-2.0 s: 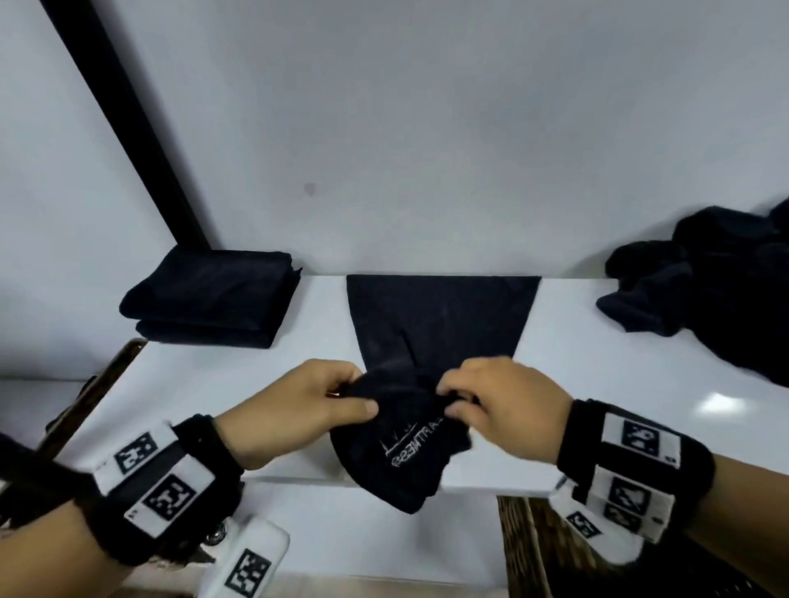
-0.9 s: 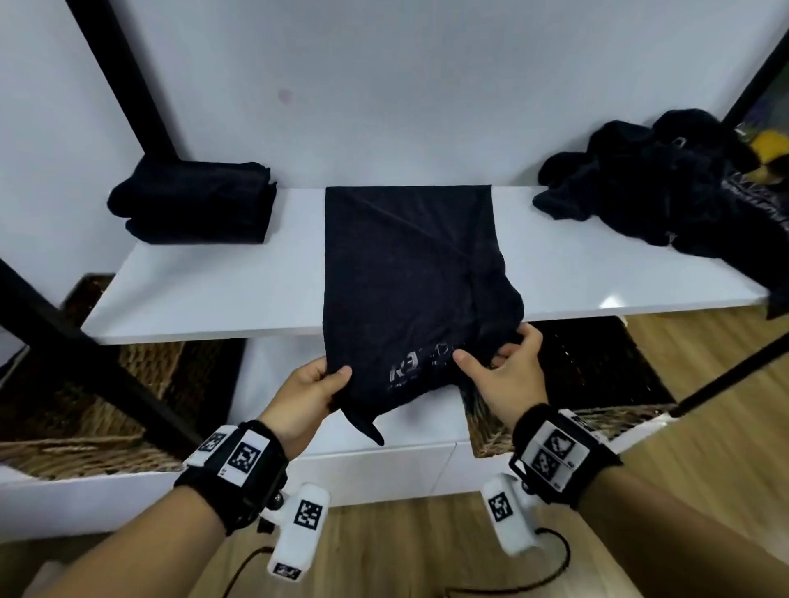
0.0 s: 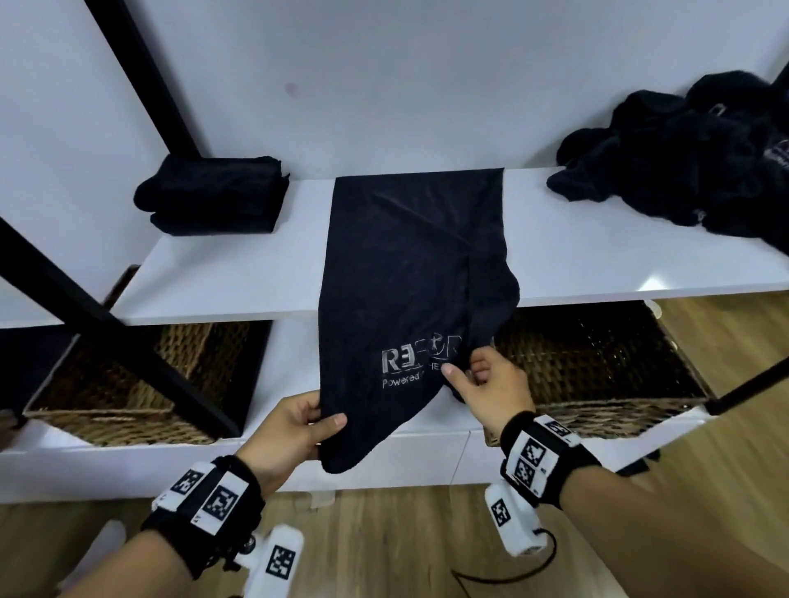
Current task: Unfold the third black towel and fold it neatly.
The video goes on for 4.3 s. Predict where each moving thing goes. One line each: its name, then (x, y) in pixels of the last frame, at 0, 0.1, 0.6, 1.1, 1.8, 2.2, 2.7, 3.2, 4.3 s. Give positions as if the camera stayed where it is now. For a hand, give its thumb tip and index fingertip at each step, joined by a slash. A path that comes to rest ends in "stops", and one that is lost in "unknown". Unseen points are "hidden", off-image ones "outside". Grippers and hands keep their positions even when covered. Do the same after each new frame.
black towel with white logo: (413, 296) (413, 298) (441, 334) (422, 306) (407, 270) (429, 226) (427, 238) (423, 235) (427, 220)
left hand: (344, 420)/(353, 409) (342, 424)/(354, 414) (305, 424)/(302, 389) (268, 381)/(270, 384) (245, 226)/(253, 232) (299, 125)/(299, 133) (313, 142)/(313, 146) (329, 156)/(327, 157) (331, 286)/(340, 277)
right hand: (451, 364)/(467, 367) (461, 361)/(471, 366) (616, 401)/(625, 407) (615, 370)/(635, 387) (610, 215)/(600, 223) (532, 126)/(535, 131) (504, 149)/(502, 151) (500, 156)/(500, 157) (533, 286)/(527, 265)

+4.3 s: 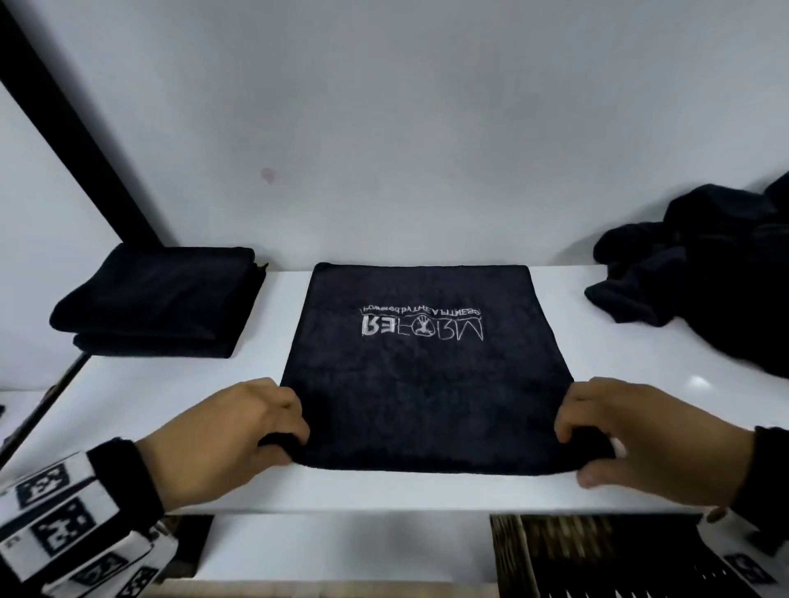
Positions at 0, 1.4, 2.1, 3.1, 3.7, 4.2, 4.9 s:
black towel with white logo: (428, 372) (419, 416) (420, 390) (407, 396) (398, 292) (398, 162) (359, 439)
left hand: (290, 468)/(303, 453) (303, 348)/(303, 335) (304, 270)/(306, 271) (265, 519)/(273, 503) (181, 178)/(176, 180) outside (152, 507)/(143, 505)
right hand: (582, 496)/(571, 455) (535, 349)/(545, 342) (509, 269)/(511, 272) (567, 546)/(555, 499) (649, 168)/(644, 155) outside (692, 581)/(650, 484)

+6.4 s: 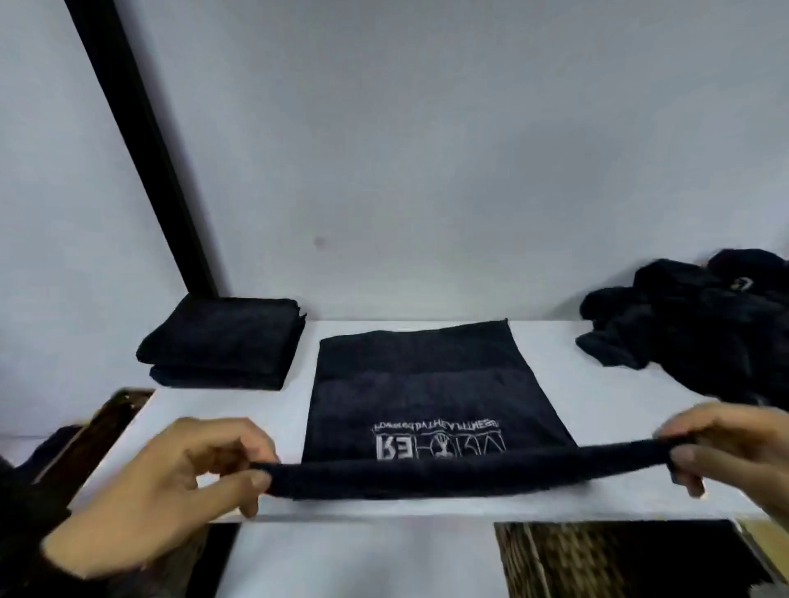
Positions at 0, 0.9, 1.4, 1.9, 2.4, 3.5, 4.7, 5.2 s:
black towel with white logo: (434, 417) (432, 452) (431, 456) (430, 457) (431, 447) (434, 459) (428, 245) (452, 383)
left hand: (279, 481)/(264, 478) (315, 421)/(307, 425) (324, 412)/(310, 436) (317, 390)/(318, 393) (328, 353)/(327, 355) (339, 341)/(330, 341) (220, 60)/(223, 59) (261, 145)/(263, 139)
right hand: (656, 463)/(658, 454) (540, 427)/(537, 432) (525, 426)/(533, 439) (555, 407)/(554, 400) (514, 360)/(511, 357) (511, 352)/(522, 352) (731, 86)/(710, 80) (692, 159)/(671, 151)

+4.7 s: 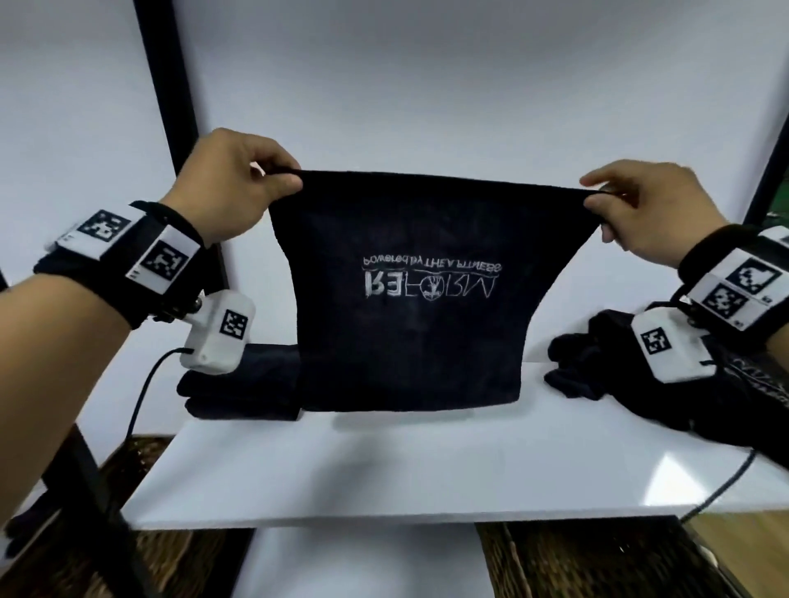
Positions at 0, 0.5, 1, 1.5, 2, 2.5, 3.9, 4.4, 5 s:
black towel with white logo: (422, 286) (439, 378) (437, 456) (434, 451) (438, 431) (432, 443) (443, 400) (440, 411) (430, 451)
left hand: (298, 184)/(300, 184) (311, 228)/(313, 225) (359, 347)/(362, 340) (369, 419)/(378, 373) (366, 525)/(371, 492) (323, 523)/(328, 525) (402, 386)/(390, 378) (404, 414)/(414, 400) (416, 539)/(422, 466)
right hand: (593, 200)/(583, 196) (587, 238)/(575, 233) (496, 345)/(488, 339) (484, 402)/(471, 375) (535, 486)/(518, 461) (575, 514)/(561, 512) (491, 382)/(491, 372) (478, 435)/(467, 418) (549, 540)/(480, 486)

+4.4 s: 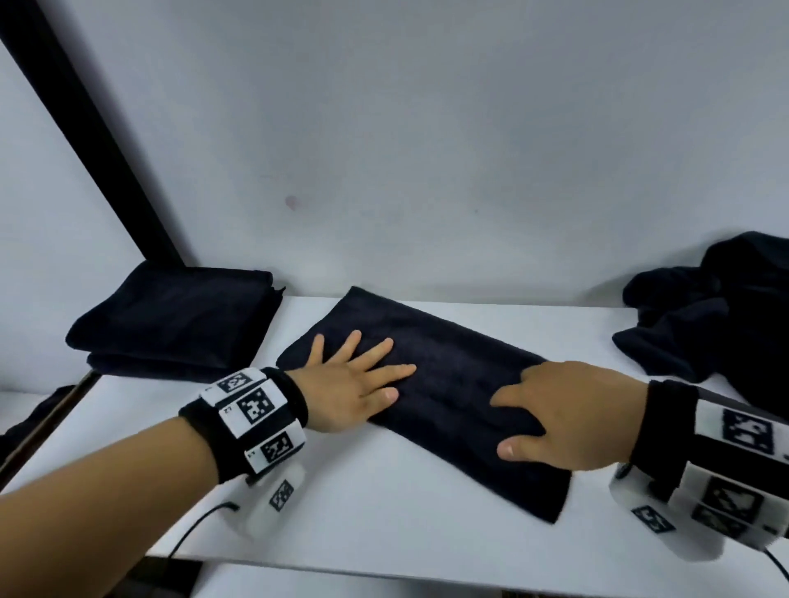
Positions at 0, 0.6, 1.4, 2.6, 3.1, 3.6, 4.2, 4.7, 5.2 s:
black towel with white logo: (441, 392) (421, 449) (378, 388) (396, 401) (380, 404) (213, 304) (176, 300) (173, 307) (162, 309)
left hand: (388, 391)/(408, 365) (378, 596)/(404, 476) (347, 317)/(356, 328) (386, 390)/(392, 347) (340, 392)/(330, 384) (162, 262)/(158, 234) (155, 270)/(169, 256) (178, 282)/(180, 259) (177, 281)/(185, 269)
right hand: (493, 451)/(481, 406) outside/(487, 527) (445, 343)/(435, 332) (434, 388)/(476, 408) (438, 414)/(440, 406) (295, 282)/(288, 277) (202, 278)/(230, 227) (190, 310)/(210, 275) (200, 282)/(226, 254)

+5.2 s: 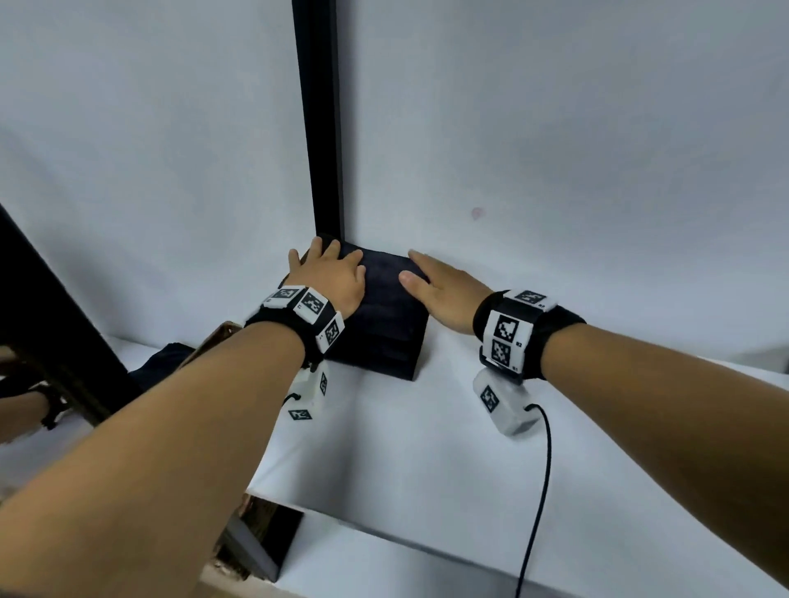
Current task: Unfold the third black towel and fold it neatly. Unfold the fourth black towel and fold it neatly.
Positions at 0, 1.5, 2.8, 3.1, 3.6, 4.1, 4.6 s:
black towel with white logo: (380, 296) hidden (454, 287) stops
black towel: hidden outside (729, 319) (726, 331) (667, 337) (658, 321) (755, 198)
left hand: (357, 269)/(354, 259) outside (611, 179)/(593, 195) (747, 335)/(711, 303) (700, 284)/(699, 286) (622, 265)/(632, 266) outside
right hand: (406, 276)/(415, 253) outside outside (745, 236)/(725, 264) (740, 313)/(705, 241) outside outside

